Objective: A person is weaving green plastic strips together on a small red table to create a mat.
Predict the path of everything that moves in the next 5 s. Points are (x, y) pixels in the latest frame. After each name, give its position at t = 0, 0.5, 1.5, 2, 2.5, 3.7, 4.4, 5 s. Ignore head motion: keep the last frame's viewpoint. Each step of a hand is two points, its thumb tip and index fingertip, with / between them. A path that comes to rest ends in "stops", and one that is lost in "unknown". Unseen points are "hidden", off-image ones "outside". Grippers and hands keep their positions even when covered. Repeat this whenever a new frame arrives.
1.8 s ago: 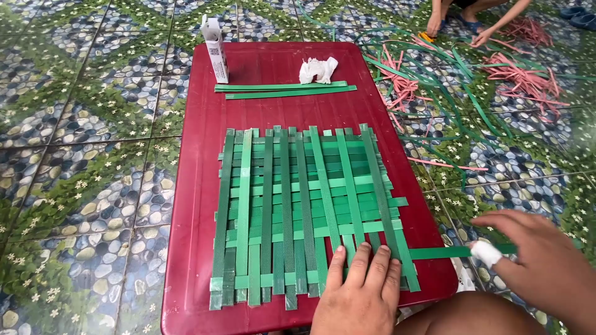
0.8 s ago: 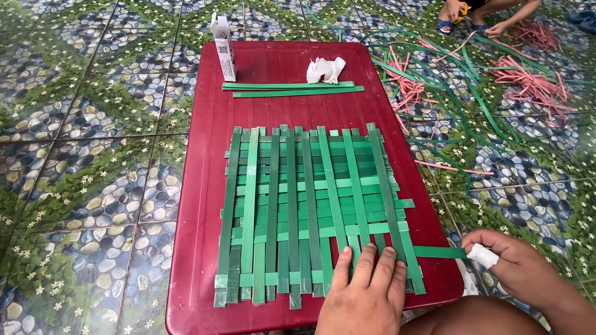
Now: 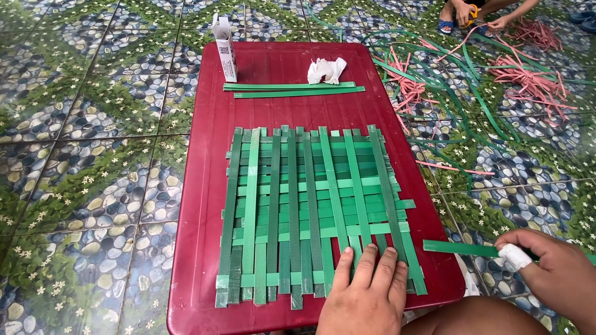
green plastic strip: (484, 250) (470, 244) (473, 250) (470, 250) (454, 247) (476, 241) stops
left hand: (403, 294)/(405, 263) (403, 295)/(405, 264) (402, 290)/(405, 264) (412, 302)/(406, 264) (410, 298)/(405, 264) (414, 307)/(406, 264) (405, 293)/(406, 264) (390, 287)/(386, 259)
right hand: (524, 260)/(498, 247) (509, 251)/(491, 243) (510, 256)/(498, 250) (511, 260)/(494, 249) (481, 251)/(460, 249) (455, 243)/(450, 238) (470, 251)/(458, 239) (467, 255)/(456, 240)

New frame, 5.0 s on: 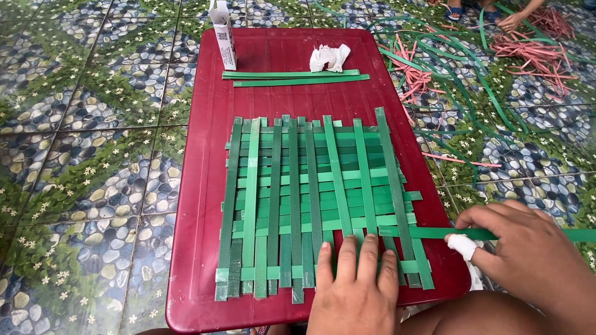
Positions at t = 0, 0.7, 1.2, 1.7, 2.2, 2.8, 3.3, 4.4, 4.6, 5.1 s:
green plastic strip: (480, 234) (479, 233) (477, 230) (478, 228) (476, 228) (463, 231) (447, 232) (437, 231) stops
left hand: (393, 281)/(390, 252) (351, 245)/(347, 227) unknown
right hand: (474, 249)/(462, 233) (473, 245)/(459, 231) (467, 241)/(454, 229) (471, 240)/(452, 227) (472, 242)/(448, 229) (459, 244)/(440, 228) (446, 240)/(430, 231) (462, 245)/(417, 230) (467, 247)/(419, 229) (467, 248)/(439, 218)

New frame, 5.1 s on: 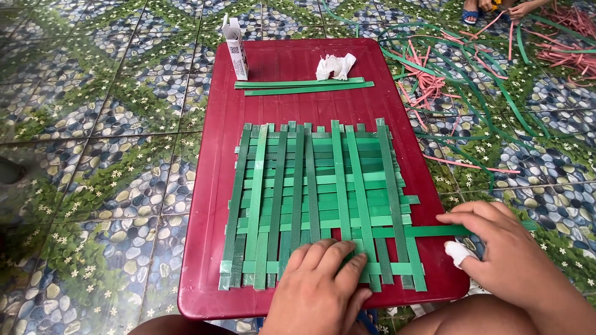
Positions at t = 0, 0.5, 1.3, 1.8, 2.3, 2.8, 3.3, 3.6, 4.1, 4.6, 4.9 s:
green plastic strip: (432, 231) (423, 230) (416, 230) (411, 231) (411, 230) (417, 231) (417, 231) (430, 230) (419, 231) (389, 231) (388, 230)
left hand: (367, 289)/(362, 254) (348, 282)/(339, 251) (357, 280)/(346, 241) (357, 285)/(344, 242) (333, 283)/(318, 254) (332, 283)/(322, 249) (330, 283)/(322, 250) (329, 281)/(323, 251) (330, 281)/(320, 250) (331, 281)/(321, 251) (309, 293)/(304, 252)
right hand: (465, 250)/(438, 220) (477, 244)/(439, 226) (475, 245)/(429, 226) (463, 246)/(421, 225) (462, 243)/(422, 225) (468, 247)/(424, 225) (468, 246)/(425, 225) (481, 251)/(432, 225) (467, 248)/(423, 226) (443, 245)/(408, 226) (466, 245)/(428, 224)

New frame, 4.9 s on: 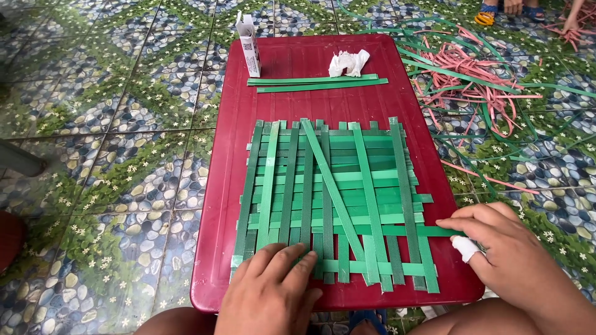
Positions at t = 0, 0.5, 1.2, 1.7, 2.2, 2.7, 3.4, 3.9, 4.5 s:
green plastic strip: (400, 230) (394, 230) (393, 229) (389, 229) (390, 230) (387, 230) (372, 228) stops
left hand: (320, 291)/(315, 250) (312, 293)/(306, 252) (313, 295)/(306, 253) (314, 295)/(305, 252) (314, 290)/(302, 250) (313, 286)/(303, 251) (309, 284)/(303, 255) stops
right hand: (481, 248)/(442, 225) (482, 248)/(431, 226) (482, 249)/(432, 226) (477, 246)/(430, 225) (479, 248)/(429, 225) (477, 248)/(430, 226) (473, 247)/(427, 224) (468, 252)/(427, 225) (469, 252)/(427, 223)

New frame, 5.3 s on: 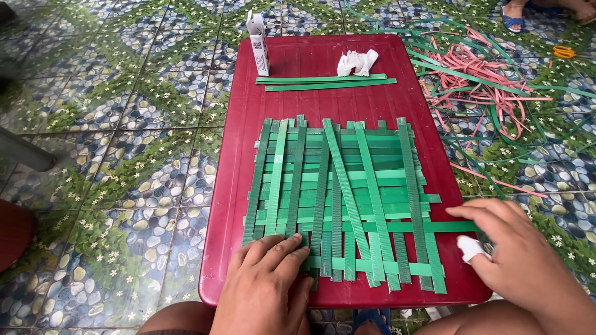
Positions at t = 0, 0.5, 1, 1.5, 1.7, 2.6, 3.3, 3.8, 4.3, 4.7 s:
green plastic strip: (377, 227) (375, 226) (364, 225) (366, 227) (367, 227) (364, 227) (351, 225) stops
left hand: (310, 279)/(309, 250) (303, 282)/(305, 253) (302, 280)/(303, 252) (300, 283)/(301, 253) (285, 287)/(288, 256) (282, 280)/(286, 257) (283, 282)/(287, 256) (264, 262)/(260, 230) (248, 218)/(245, 215) (255, 216)/(245, 230)
right hand: (480, 250)/(448, 213) (497, 245)/(458, 220) (482, 242)/(440, 219) (472, 241)/(442, 215) (487, 244)/(449, 222) (476, 244)/(445, 221) (464, 238)/(432, 220) (474, 242)/(434, 222) stops

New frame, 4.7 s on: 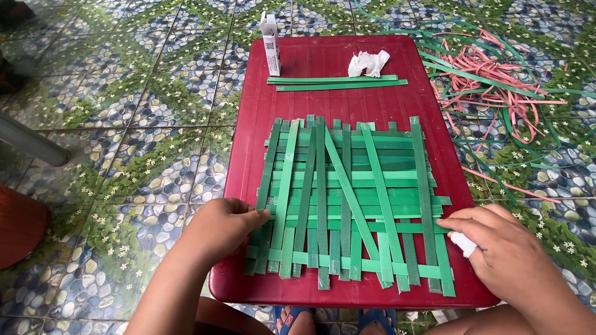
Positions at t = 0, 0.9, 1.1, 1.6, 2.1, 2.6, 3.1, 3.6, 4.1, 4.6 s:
left hand: (267, 214)/(257, 227) (268, 218)/(272, 217) (268, 219)/(278, 215) (262, 219)/(276, 211) (255, 221)/(257, 208) (264, 212)/(255, 207) (259, 221)/(256, 203) (260, 225)/(254, 201) (272, 231)/(241, 184) (278, 232)/(252, 185)
right hand: (489, 248)/(445, 226) (490, 248)/(445, 224) (490, 248)/(445, 225) (486, 246)/(444, 222) (478, 241)/(447, 218) (476, 242)/(448, 218) (477, 245)/(446, 222) (473, 248)/(441, 226) (441, 243)/(457, 196) (434, 247)/(444, 197)

